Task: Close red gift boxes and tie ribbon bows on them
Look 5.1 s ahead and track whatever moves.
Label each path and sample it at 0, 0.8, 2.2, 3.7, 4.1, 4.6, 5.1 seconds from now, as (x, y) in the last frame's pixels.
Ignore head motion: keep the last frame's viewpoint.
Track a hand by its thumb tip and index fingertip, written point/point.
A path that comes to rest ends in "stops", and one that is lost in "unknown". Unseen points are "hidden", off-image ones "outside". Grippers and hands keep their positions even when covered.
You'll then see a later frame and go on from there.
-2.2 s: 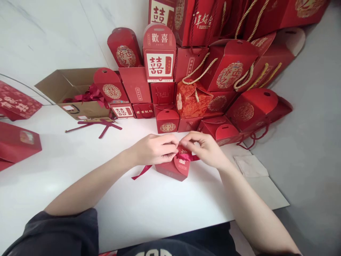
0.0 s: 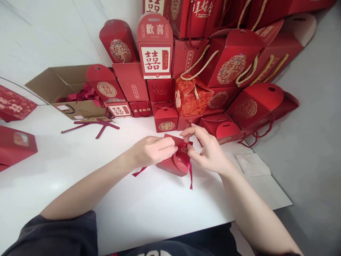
small red gift box: (174, 159) (174, 159) (172, 158) (174, 159) (173, 159) (165, 159) (165, 160)
crimson satin ribbon: (180, 150) (180, 146) (179, 146) (173, 153) (173, 150) (167, 151) (168, 152)
left hand: (174, 151)/(173, 153) (174, 150)/(174, 153) (172, 148)/(173, 148) (162, 162)/(149, 162) (170, 149)/(163, 147) (161, 150)/(163, 144) (165, 150)/(164, 148)
right hand: (188, 149)/(180, 138) (194, 136)/(187, 127) (185, 146)/(191, 142) (190, 157)/(194, 157) (186, 141)/(192, 154) (195, 148)/(195, 146) (184, 158)/(184, 152)

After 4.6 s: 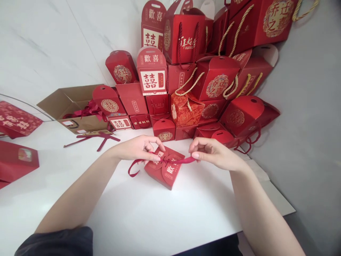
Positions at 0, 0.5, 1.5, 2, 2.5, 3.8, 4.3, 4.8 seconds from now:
left hand: (160, 160)/(163, 153) (164, 159)/(163, 157) (159, 163)/(145, 163) (157, 164)/(144, 162) (154, 165)/(150, 165) (171, 158)/(173, 153) (169, 164)/(173, 157) (172, 158)/(171, 156)
right hand: (191, 156)/(192, 154) (182, 166)/(182, 161) (189, 158)/(184, 163) (189, 152)/(185, 167) (182, 159)/(188, 165) (183, 161)/(189, 166) (174, 159)/(167, 154) (173, 152)/(175, 147)

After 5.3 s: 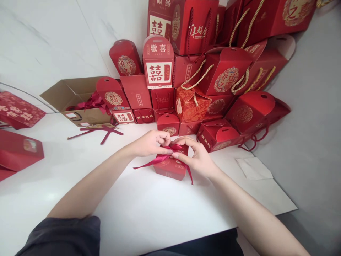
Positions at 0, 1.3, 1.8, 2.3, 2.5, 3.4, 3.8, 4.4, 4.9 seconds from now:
crimson satin ribbon: (172, 151) (176, 151) (176, 151) (177, 153) (177, 155) (178, 155) (175, 153) (173, 151) (173, 150)
left hand: (174, 153)/(165, 148) (169, 151)/(174, 151) (171, 148)/(174, 150) (172, 148)/(171, 150) (173, 150)/(171, 153) (173, 151)/(169, 156) (173, 149)/(171, 152) (173, 150)/(166, 154) (169, 149)/(162, 152)
right hand: (174, 153)/(176, 150) (180, 152)/(178, 151) (176, 151)/(176, 150) (178, 154)/(177, 151) (178, 153)/(175, 150) (177, 150)/(179, 152) (176, 151)/(176, 150) (177, 149)/(178, 153) (181, 150)/(184, 153)

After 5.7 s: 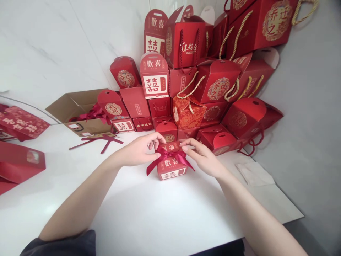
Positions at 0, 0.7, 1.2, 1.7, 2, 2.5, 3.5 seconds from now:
left hand: (161, 154)/(164, 146) (157, 152)/(165, 151) (158, 151)/(165, 152) (162, 151)/(160, 152) (170, 151)/(159, 157) (168, 150)/(155, 155) (160, 154)/(153, 156)
right hand: (184, 148)/(182, 149) (181, 152)/(181, 157) (180, 153)/(182, 160) (181, 152)/(184, 160) (181, 150)/(188, 159) stops

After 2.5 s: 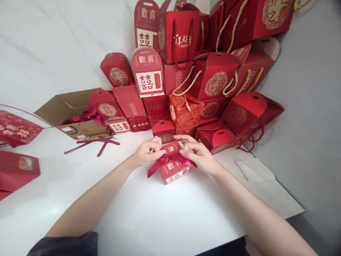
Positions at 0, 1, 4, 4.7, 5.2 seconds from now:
left hand: (165, 151)/(152, 157) (157, 156)/(150, 158) (173, 157)/(151, 163) (173, 164)/(150, 164) (166, 168)/(144, 164)
right hand: (181, 151)/(188, 159) (182, 152)/(188, 159) (178, 175)/(169, 171) (179, 173)/(175, 148) (180, 179)/(177, 149)

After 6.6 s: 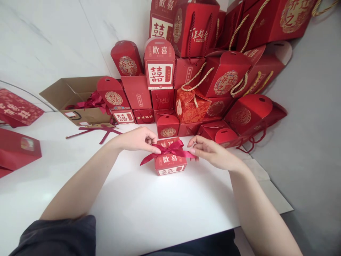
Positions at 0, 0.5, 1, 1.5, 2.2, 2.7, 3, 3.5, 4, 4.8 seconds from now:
small red gift box: (170, 158) (171, 159) (171, 162) (171, 163) (170, 162) (170, 163) (166, 160) (167, 163) (169, 165) (172, 165)
crimson satin ribbon: (169, 150) (170, 152) (173, 155) (173, 156) (173, 154) (172, 155) (161, 152) (169, 156) (173, 159) (176, 159)
left hand: (161, 153)/(150, 150) (166, 158)/(149, 149) (165, 163)/(150, 154) (166, 164)/(150, 152) (168, 153)/(163, 150) (166, 154)/(160, 151) (159, 155)/(157, 153) (158, 157)/(153, 154) (173, 158)/(165, 147) (179, 163)/(176, 148)
right hand: (190, 150)/(190, 148) (182, 148)/(185, 151) (183, 150)/(189, 160) (181, 150)/(189, 160) (184, 145)/(183, 156) (185, 146)/(183, 147) (166, 175)/(160, 166) (182, 177)/(175, 179) (200, 150)/(194, 161) (189, 164)/(196, 169)

